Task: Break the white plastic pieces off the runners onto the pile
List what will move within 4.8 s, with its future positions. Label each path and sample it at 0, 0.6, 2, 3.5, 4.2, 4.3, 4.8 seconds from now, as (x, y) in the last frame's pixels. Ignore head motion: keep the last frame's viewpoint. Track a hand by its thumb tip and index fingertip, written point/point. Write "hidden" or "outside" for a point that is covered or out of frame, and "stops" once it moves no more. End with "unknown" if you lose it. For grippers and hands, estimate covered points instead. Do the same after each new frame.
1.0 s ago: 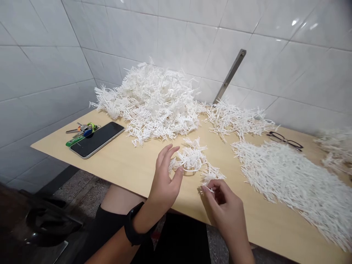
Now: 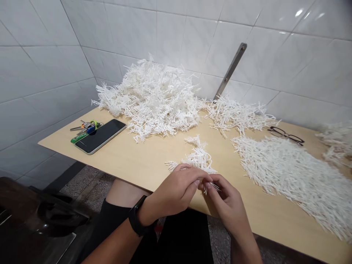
white plastic runner with branching pieces: (199, 161) (203, 165) (190, 175) (184, 164) (184, 168) (182, 163) (182, 164)
left hand: (201, 181)/(216, 181) (204, 187)/(219, 177) (205, 196)/(201, 197) (199, 171)/(194, 176) (199, 175)/(197, 180) (192, 164)/(191, 170) (198, 169)/(194, 173)
right hand: (208, 183)/(205, 184) (220, 181)/(218, 175) (225, 185)/(221, 189) (232, 179)/(225, 178) (193, 193)/(198, 209) (196, 198)/(205, 215) (219, 179)/(215, 183)

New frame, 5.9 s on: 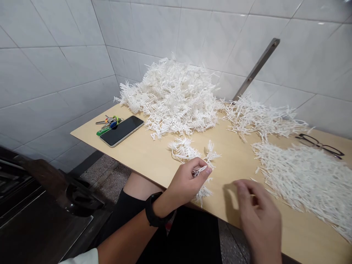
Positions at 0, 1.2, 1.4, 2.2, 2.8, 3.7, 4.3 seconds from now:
white plastic runner with branching pieces: (197, 164) (195, 163) (197, 164) (194, 161) (193, 161) (190, 156) (191, 160)
left hand: (214, 168)/(209, 173) (211, 166)/(207, 170) (212, 167)/(208, 171) (207, 160)/(203, 166) (206, 161)/(203, 165) (199, 153)/(198, 159) (205, 160)/(204, 164)
right hand: (240, 182)/(235, 184) (206, 191)/(208, 196) (200, 189)/(208, 207) (264, 186)/(266, 177) (201, 194)/(201, 205) (232, 215)/(234, 227) (198, 194)/(204, 204)

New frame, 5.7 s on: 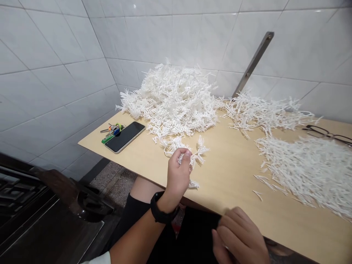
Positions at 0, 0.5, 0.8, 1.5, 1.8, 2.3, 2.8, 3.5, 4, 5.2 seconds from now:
white plastic runner with branching pieces: (183, 154) (186, 157) (187, 158) (186, 157) (187, 156) (183, 154) (178, 154) (193, 164) stops
left hand: (195, 154)/(196, 159) (199, 156)/(200, 160) (200, 156)/(200, 162) (199, 156)/(201, 162) (199, 156)/(200, 160) (195, 153)/(197, 158) (188, 151)/(198, 156) (225, 178)/(216, 182) (220, 174)/(219, 178) (216, 171)/(218, 180)
right hand: (219, 221)/(223, 242) (215, 195)/(216, 188) (199, 193)/(204, 206) (235, 193)/(235, 181) (204, 193)/(210, 205) (237, 216)/(242, 233) (214, 192)/(215, 181) (224, 180)/(221, 190) (212, 183)/(215, 191) (208, 182)/(212, 196)

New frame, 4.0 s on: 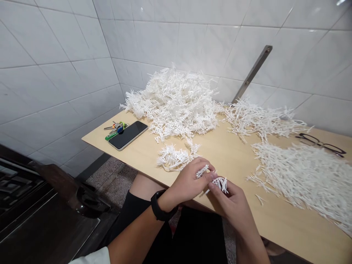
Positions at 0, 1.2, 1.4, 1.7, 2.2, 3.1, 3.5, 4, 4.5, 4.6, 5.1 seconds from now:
white plastic runner with branching pieces: (193, 163) (191, 165) (191, 165) (185, 158) (191, 163) (189, 161) (190, 163) (183, 160) (188, 163) (189, 164) (186, 162)
left hand: (218, 173)/(217, 177) (215, 171)/(216, 180) (216, 173)/(217, 182) (206, 157)/(204, 168) (216, 171)/(218, 173) (209, 163)/(212, 167) (214, 169)/(217, 173) (204, 160)/(209, 161) (215, 170)/(221, 169) (216, 172)/(223, 172) (209, 165)/(211, 166)
right hand: (210, 182)/(213, 190) (207, 181)/(210, 194) (208, 184)/(210, 196) (217, 189)/(226, 209) (217, 179)/(216, 184) (243, 176)/(244, 169) (209, 180)/(213, 195) (215, 190)/(227, 210) (231, 179)/(227, 178) (216, 182)/(215, 189) (208, 185)/(217, 204)

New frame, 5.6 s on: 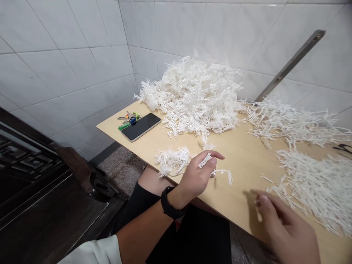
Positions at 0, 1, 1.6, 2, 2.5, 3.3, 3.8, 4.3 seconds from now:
white plastic runner with branching pieces: (194, 158) (195, 162) (196, 167) (201, 165) (201, 167) (203, 166) (195, 159) (198, 159)
left hand: (219, 158)/(223, 160) (239, 178)/(234, 159) (239, 193)/(250, 161) (234, 182)/(243, 172) (247, 199)/(245, 190) (238, 185)/(226, 195) (222, 161)/(213, 173) (229, 165)/(219, 178)
right hand: (262, 198)/(259, 198) (269, 190)/(263, 176) (239, 184)/(234, 189) (254, 186)/(247, 187) (256, 185)/(247, 188) (230, 193)/(229, 191) (241, 196)/(253, 219) (223, 185)/(224, 177)

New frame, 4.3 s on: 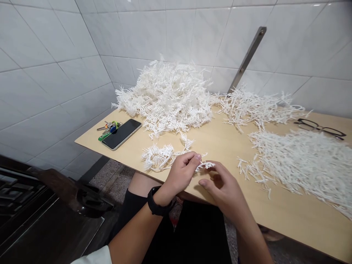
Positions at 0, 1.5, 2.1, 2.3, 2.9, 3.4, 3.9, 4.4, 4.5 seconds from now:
white plastic runner with branching pieces: (178, 155) (177, 155) (178, 155) (177, 155) (174, 155) (174, 154) (174, 155) (171, 153) (170, 154)
left hand: (204, 155)/(199, 168) (202, 157)/(194, 170) (205, 157)/(198, 170) (204, 157)/(197, 170) (200, 156)/(195, 169) (201, 154)/(197, 167) (202, 156)/(197, 169) (195, 150)/(194, 163) (194, 150)/(194, 162)
right hand: (203, 174)/(204, 166) (205, 174)/(214, 190) (208, 172)/(210, 167) (201, 168)/(200, 175) (204, 180)/(212, 200) (250, 169)/(268, 150) (205, 172)/(204, 186) (249, 176)/(242, 166) (254, 176)/(251, 162)

